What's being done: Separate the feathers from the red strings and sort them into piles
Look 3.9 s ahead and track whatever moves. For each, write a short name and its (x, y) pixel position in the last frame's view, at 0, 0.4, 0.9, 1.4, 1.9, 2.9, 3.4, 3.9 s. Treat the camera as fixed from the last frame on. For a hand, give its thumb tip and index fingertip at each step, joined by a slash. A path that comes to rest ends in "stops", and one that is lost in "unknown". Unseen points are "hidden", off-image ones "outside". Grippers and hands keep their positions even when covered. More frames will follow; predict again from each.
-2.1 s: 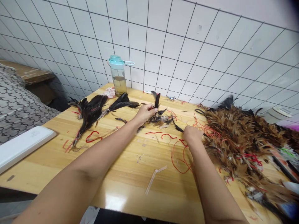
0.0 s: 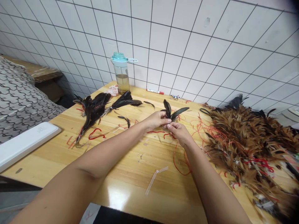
bunch of black feathers: (168, 110) (172, 112) (171, 110) (176, 113) (175, 114) (173, 116) hidden hidden
small dark feather: (143, 126) (143, 126) (143, 126) (143, 126) (143, 126) (170, 115) hidden hidden
left hand: (174, 121)/(171, 121) (173, 122)/(170, 122) (173, 122)/(169, 121) (152, 102)/(152, 102) (145, 121)/(140, 120) (168, 120)/(165, 120) (155, 112)/(154, 111) (152, 110)/(152, 112)

